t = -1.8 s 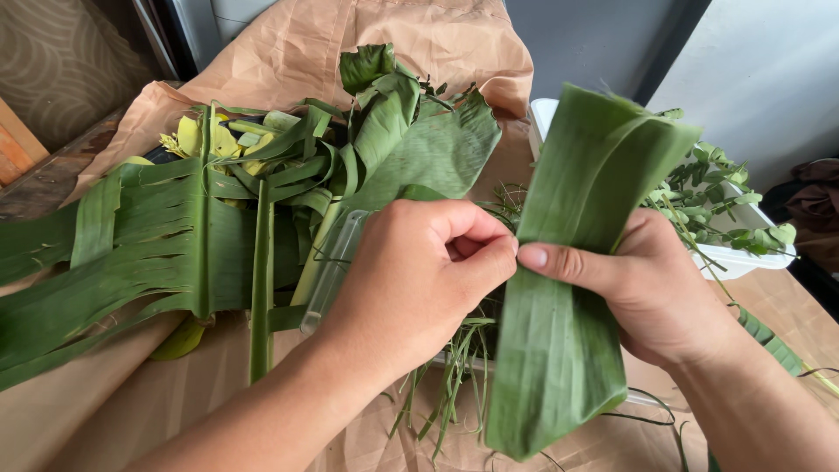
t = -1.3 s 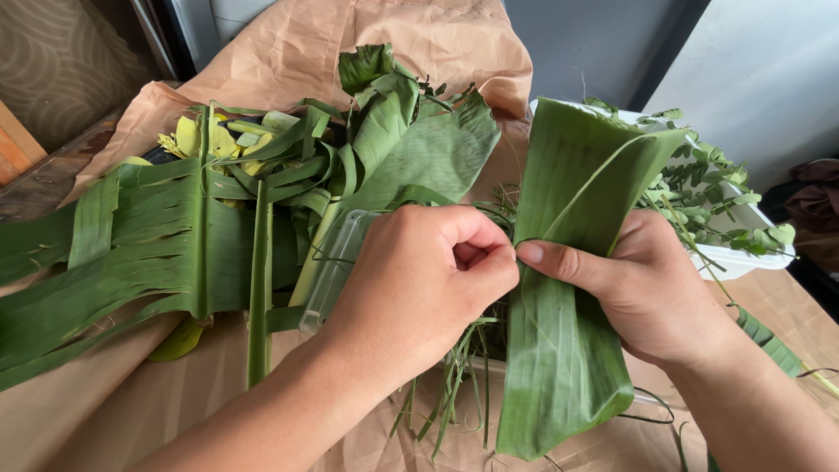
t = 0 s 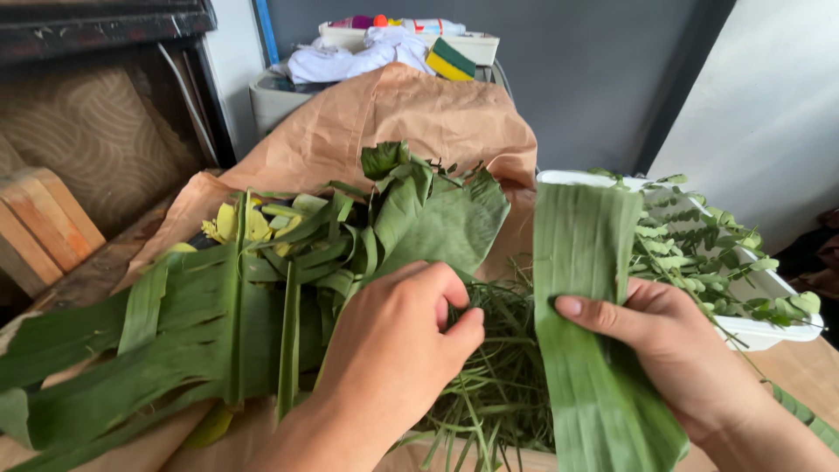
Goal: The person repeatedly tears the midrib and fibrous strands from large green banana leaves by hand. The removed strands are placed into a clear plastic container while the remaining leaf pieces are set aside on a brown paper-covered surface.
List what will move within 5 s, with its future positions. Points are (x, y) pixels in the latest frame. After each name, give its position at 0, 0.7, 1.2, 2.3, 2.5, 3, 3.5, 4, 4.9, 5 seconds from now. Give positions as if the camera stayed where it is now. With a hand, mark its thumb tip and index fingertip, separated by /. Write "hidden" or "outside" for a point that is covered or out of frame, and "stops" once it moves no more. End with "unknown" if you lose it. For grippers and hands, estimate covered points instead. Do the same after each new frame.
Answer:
banana leaf piece: (587, 328) (609, 318) (574, 340) (535, 351) (534, 346) (553, 311) (553, 326) (559, 338) stops
left hand: (476, 313)/(452, 306) (492, 297)/(486, 274) (528, 330)/(522, 329) (500, 319)/(497, 323) (503, 316)/(504, 320) (499, 299)/(510, 302) (502, 331)/(502, 330) (504, 342)/(500, 339) stops
right hand: (570, 306)/(560, 317) (591, 285)/(572, 285) (562, 321)/(544, 303) (772, 244)/(775, 210) unknown

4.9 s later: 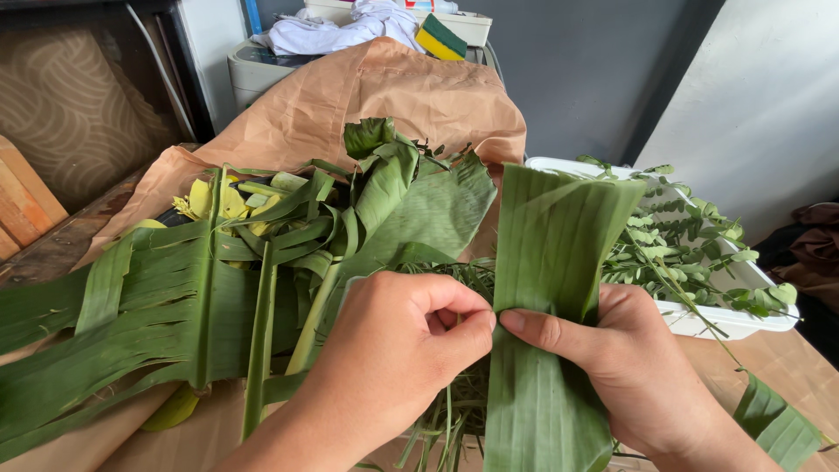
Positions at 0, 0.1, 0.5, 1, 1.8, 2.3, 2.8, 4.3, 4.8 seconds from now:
banana leaf piece: (547, 325) (546, 325) (559, 321) (685, 261) (558, 278) (555, 294) (544, 313) (546, 333) (616, 293)
left hand: (490, 328)/(487, 324) (490, 328)/(488, 326) (485, 318)/(482, 320) (324, 190)/(331, 199) (494, 273)/(483, 242) (497, 300)/(489, 290) (485, 305)/(484, 298) (489, 316)/(484, 308) (418, 226)/(422, 236)
right hand: (522, 321)/(509, 305) (521, 320)/(508, 307) (541, 316)/(524, 308) (655, 245)/(661, 275) (551, 248)/(533, 273) (542, 275)/(525, 273) (523, 299)/(514, 283) (521, 310)/(513, 293) (639, 234)/(609, 235)

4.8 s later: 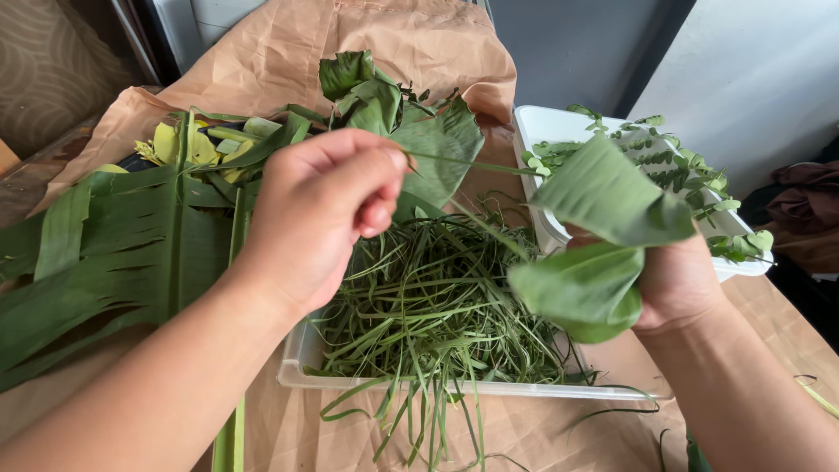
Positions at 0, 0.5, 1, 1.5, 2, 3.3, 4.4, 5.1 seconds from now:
banana leaf piece: (600, 239) (655, 197) (612, 195) (585, 213) (539, 263) (530, 282) (603, 249) (625, 180)
thin banana leaf strand: (459, 163) (377, 204) (452, 232) hidden hidden hidden hidden hidden
thin banana leaf strand: hidden hidden hidden hidden hidden hidden (433, 183) (428, 256)
left hand: (395, 162)/(399, 174) (337, 137)/(345, 150) (432, 237)/(411, 233) (447, 231)/(456, 223) (476, 247)/(474, 244) (470, 270)/(464, 265) (387, 160)/(389, 175) (423, 210)/(416, 232)
right hand: (628, 175)/(596, 180) (632, 161)/(613, 198) (589, 183)/(575, 219) (556, 199)/(543, 204) (510, 243)/(509, 224) (498, 264)/(494, 254) (631, 183)/(600, 172) (592, 166)/(595, 225)

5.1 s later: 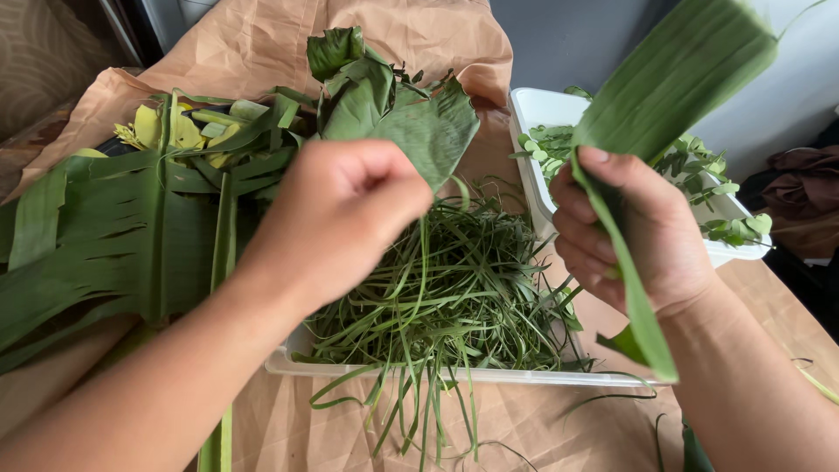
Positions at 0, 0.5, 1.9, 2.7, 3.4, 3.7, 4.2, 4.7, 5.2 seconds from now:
banana leaf piece: (629, 164) (600, 178) (545, 251) (539, 259) (549, 272) (554, 274) (555, 219) (626, 157) (597, 184)
thin banana leaf strand: (425, 243) (442, 211) hidden hidden hidden hidden hidden hidden hidden
thin banana leaf strand: hidden hidden hidden hidden hidden hidden (437, 191) (369, 209) hidden
left hand: (420, 194)/(412, 217) (438, 231)/(423, 209) (491, 234)/(490, 231) (485, 236)/(478, 232) (491, 244)/(484, 235) (489, 240)/(481, 235) (344, 94)/(347, 116) (332, 106)/(332, 137) (453, 259)/(426, 272)
right hand: (596, 149)/(597, 210) (585, 158)/(569, 162) (523, 220)/(506, 197) (524, 234)/(514, 226) (532, 253)/(506, 225) (535, 231)/(509, 228) (573, 186)/(548, 172) (601, 143)/(589, 185) (574, 163)/(554, 183)

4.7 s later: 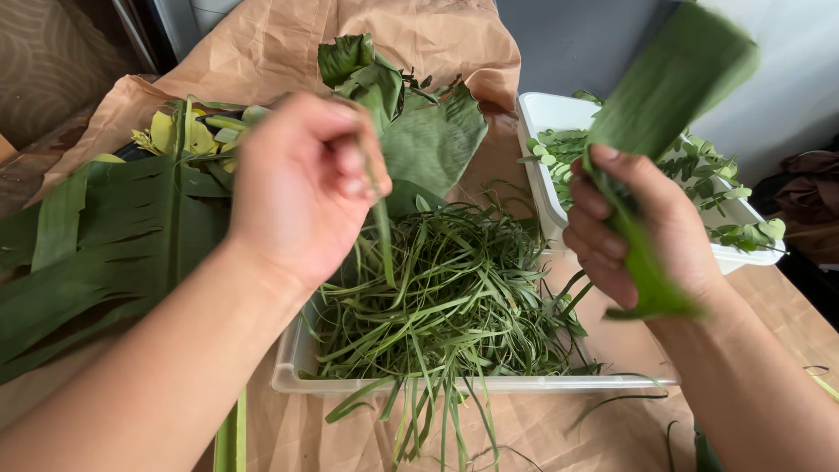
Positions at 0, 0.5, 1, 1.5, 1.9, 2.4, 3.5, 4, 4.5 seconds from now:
banana leaf piece: (636, 164) (607, 191) (583, 208) (585, 210) (583, 214) (557, 239) (569, 286) (576, 273) (579, 228)
left hand: (346, 116)/(346, 146) (463, 266)/(437, 278) (487, 232)/(449, 251) (471, 251)/(454, 208) (515, 155)/(502, 169) (515, 232)/(503, 229) (510, 245)/(496, 238) (511, 241)/(505, 227) (441, 145)/(441, 159)
right hand: (611, 150)/(599, 192) (583, 169)/(564, 189) (557, 192)/(549, 185) (560, 192)/(544, 187) (556, 193)/(540, 179) (543, 211)/(532, 198) (548, 232)/(528, 218) (556, 235)/(531, 213) (612, 187)/(579, 177)

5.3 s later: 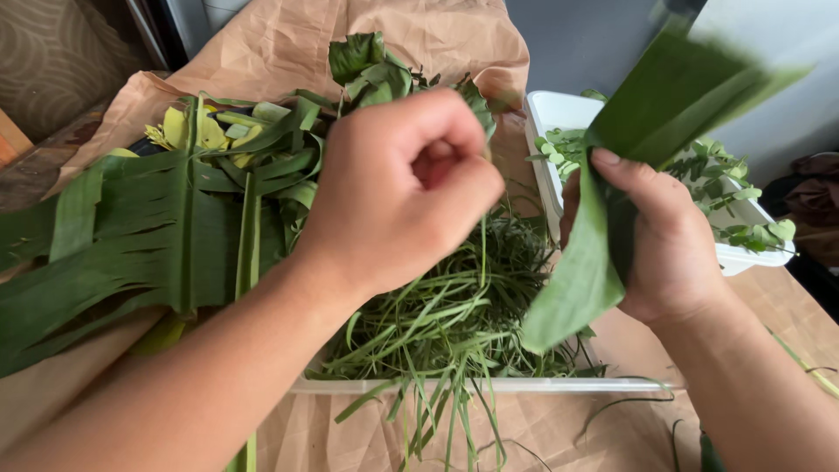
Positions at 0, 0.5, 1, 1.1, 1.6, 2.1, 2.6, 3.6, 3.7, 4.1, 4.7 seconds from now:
banana leaf piece: (616, 177) (606, 184) (578, 208) (579, 204) (556, 256) (567, 278) (574, 277) (565, 291) (565, 292) (573, 298) (531, 277)
thin banana leaf strand: (484, 236) (465, 281) hidden hidden hidden hidden hidden hidden hidden hidden hidden
left hand: (472, 175)/(460, 190) (444, 282)/(394, 289) (529, 210)/(506, 205) (539, 223)/(514, 218) (517, 225)/(504, 219) (515, 235)/(505, 225) (522, 229)/(503, 219) (501, 233)/(492, 232) (501, 234)/(490, 232) (510, 235)/(498, 231) (517, 231)/(519, 224)
right hand: (611, 156)/(587, 175) (596, 162)/(564, 185) (573, 182)/(543, 193) (573, 182)/(545, 205) (556, 210)/(539, 210) (561, 228)/(540, 226) (557, 230)/(538, 196) (501, 241)/(500, 155) (500, 243)/(500, 153) (503, 249)/(509, 149) (599, 287)/(584, 164)

